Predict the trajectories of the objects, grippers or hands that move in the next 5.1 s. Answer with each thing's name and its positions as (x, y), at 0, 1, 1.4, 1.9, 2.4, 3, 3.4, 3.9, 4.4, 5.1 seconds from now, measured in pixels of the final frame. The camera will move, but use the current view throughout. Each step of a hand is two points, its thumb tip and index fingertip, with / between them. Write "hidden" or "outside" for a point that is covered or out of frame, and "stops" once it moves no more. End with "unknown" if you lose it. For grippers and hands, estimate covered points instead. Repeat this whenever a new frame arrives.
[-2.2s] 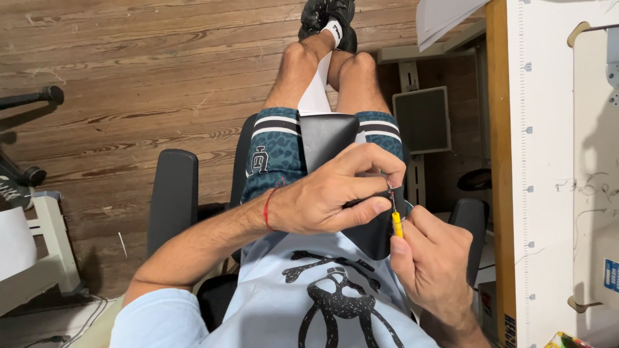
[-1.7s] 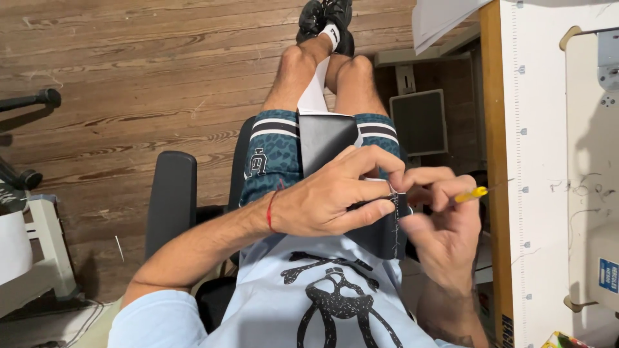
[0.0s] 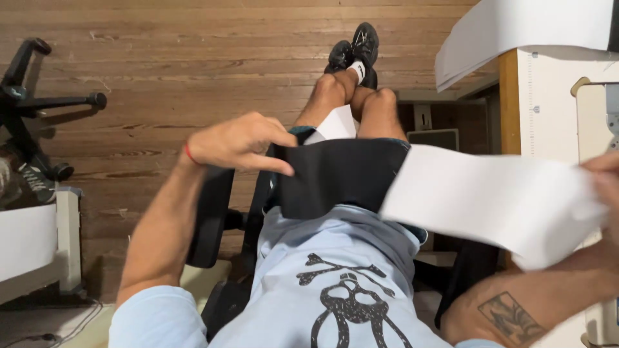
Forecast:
yellow-handled seam ripper: hidden (469, 116) (393, 135) (423, 140) (432, 137) (438, 140) (415, 144) (382, 224) (381, 224) (372, 214)
black and white fabric strip: (372, 181) (368, 172) (361, 196) (365, 198) (372, 196) (373, 197) (373, 175) (360, 154) (361, 152) (363, 150)
left hand: (294, 178)/(298, 166) (345, 177)/(338, 168) (354, 182)/(347, 170) (355, 184)/(349, 181) (363, 189)/(362, 186) (361, 194)/(362, 192) (359, 186)/(358, 186) (357, 186)/(357, 185) (357, 186)/(357, 185) (355, 180)/(357, 179)
right hand: (555, 177)/(560, 170) (420, 153)/(440, 123) (353, 180)/(385, 161) (367, 184)/(404, 168) (373, 183)/(412, 164) (372, 190)/(413, 168) (395, 160)/(393, 158) (384, 230)/(401, 245) (382, 229)/(398, 244) (372, 223)/(379, 229)

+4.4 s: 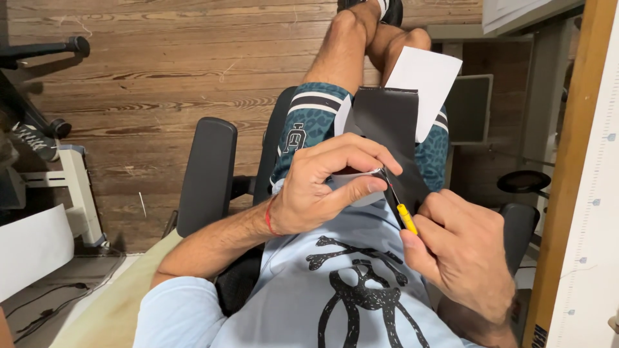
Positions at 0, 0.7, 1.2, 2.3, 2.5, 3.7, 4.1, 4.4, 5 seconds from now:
yellow-handled seam ripper: (405, 217) (394, 202) (465, 177) (474, 147) (477, 146) (505, 214) outside (552, 179) (457, 173)
black and white fabric strip: (389, 138) (392, 135) (394, 138) (394, 154) (396, 156) (382, 125) (382, 135) (387, 139) (377, 126)
left hand: (382, 183)/(382, 179) (381, 176)/(381, 170) (397, 187)/(399, 185) (388, 185)/(383, 186) (387, 191)/(382, 192) (401, 194)/(387, 182) (393, 198)/(378, 190) (385, 199)/(373, 192) (400, 195)/(378, 184)
right hand: (407, 226)/(424, 239) (395, 216)/(401, 216) (448, 194)/(427, 198) (399, 175)/(432, 178) (399, 181)/(437, 180) (397, 185)/(456, 214) (495, 156)/(542, 183) outside/(618, 133) (400, 185)/(450, 187)

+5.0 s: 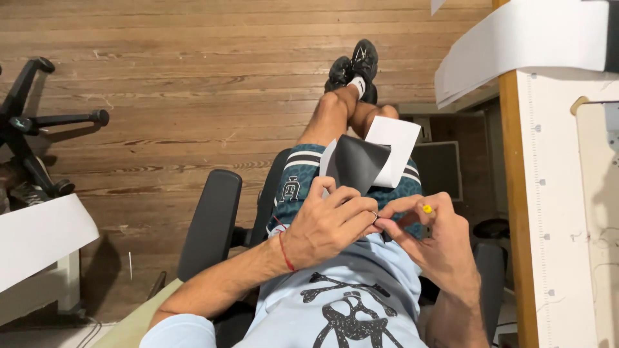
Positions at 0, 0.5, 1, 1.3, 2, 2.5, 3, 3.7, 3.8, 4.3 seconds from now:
yellow-handled seam ripper: (427, 209) (397, 220) (425, 217) (542, 199) (454, 155) (466, 158) (487, 145) (482, 114) (494, 170) (415, 227)
black and white fabric strip: (360, 172) (361, 170) (362, 172) (366, 184) (376, 201) (388, 219) (404, 216) (400, 205) (399, 201) (403, 195)
left hand: (382, 224)/(364, 219) (377, 220)/(362, 221) (376, 235)/(366, 232) (358, 228)/(354, 221) (376, 207)/(367, 196) (392, 227)/(356, 207) (396, 209)/(386, 217) (391, 200)/(391, 209) (388, 195)/(386, 204) (392, 201)/(392, 200)
right hand: (383, 222)/(423, 221) (381, 226)/(379, 213) (385, 232)/(409, 233) (467, 205)/(493, 215) (393, 221)/(419, 177) (385, 202)/(431, 188) (408, 201)/(456, 179) (435, 155)/(443, 129) (490, 177)/(456, 190) (418, 238)/(437, 255)

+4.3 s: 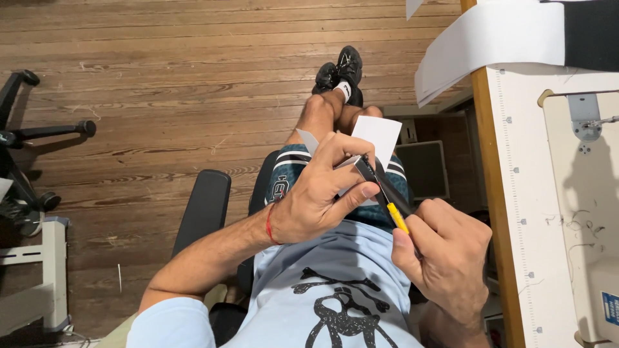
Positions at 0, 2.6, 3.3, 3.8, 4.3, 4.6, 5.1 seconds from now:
yellow-handled seam ripper: (397, 216) hidden hidden hidden hidden (598, 212) (572, 168)
black and white fabric strip: (382, 184) (415, 255) (415, 258) (417, 258) (419, 253) (428, 241) (439, 213)
left hand: (371, 189)/(373, 191) (423, 271)/(382, 244) (421, 273)/(381, 245) (423, 272)/(382, 244) (425, 271)/(388, 244) (438, 239)/(407, 215) (443, 191)/(427, 195)

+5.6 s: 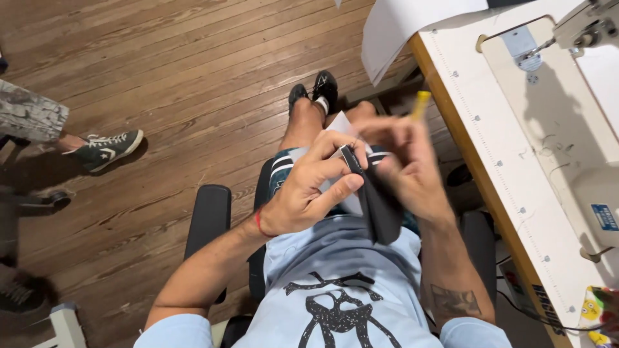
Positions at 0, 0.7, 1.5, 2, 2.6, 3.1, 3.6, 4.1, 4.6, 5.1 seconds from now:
yellow-handled seam ripper: (421, 105) (388, 208) (426, 119) (424, 112) (391, 207) (389, 205) (382, 197) (428, 201) (495, 132) (471, 176)
black and white fabric strip: (372, 191) (372, 164) (380, 191) (381, 203) (377, 163) (380, 156) (381, 156) (371, 157) (388, 135) (376, 152)
left hand: (359, 181)/(352, 192) (365, 178)/(356, 180) (373, 191)/(372, 192) (370, 196)/(371, 207) (364, 172)/(362, 172) (370, 176)/(357, 179) (370, 175)/(363, 181) (350, 154)/(346, 164) (394, 197)/(383, 166) (381, 148)/(362, 114)
right hand: (394, 168)/(392, 141) (391, 223)/(417, 245) (404, 186)/(398, 165) (385, 183)/(400, 160) (397, 225)/(422, 245) (389, 218)/(418, 244) (386, 212)/(394, 222) (412, 212)/(407, 219) (406, 165)/(456, 169) (412, 171)/(429, 177)

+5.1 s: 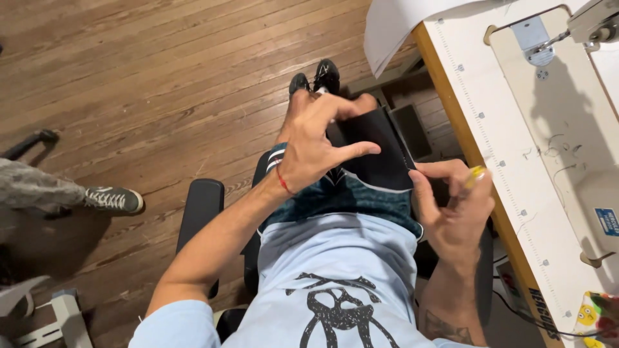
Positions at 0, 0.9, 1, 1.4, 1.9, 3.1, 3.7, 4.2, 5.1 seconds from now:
yellow-handled seam ripper: (474, 178) (467, 142) (469, 137) (479, 126) (464, 137) (461, 127) (444, 121) (428, 230) (401, 222)
black and white fabric strip: (375, 150) (369, 161) (368, 163) (369, 172) (361, 179) (366, 174) (361, 180) (352, 175) (351, 170)
left hand: (380, 146)/(361, 110) (396, 172)/(362, 170) (393, 178)/(362, 175) (395, 183)/(363, 187) (393, 192)/(358, 188) (390, 182)/(369, 180) (388, 206)/(390, 189) (370, 202)/(374, 175) (372, 198)/(376, 164)
right hand: (412, 170)/(429, 177) (395, 160)/(436, 169) (394, 165)/(438, 170) (402, 172)/(449, 165) (392, 166)/(429, 170) (389, 174)/(430, 165) (399, 182)/(421, 169) (438, 244)/(429, 260) (405, 237)/(418, 251)

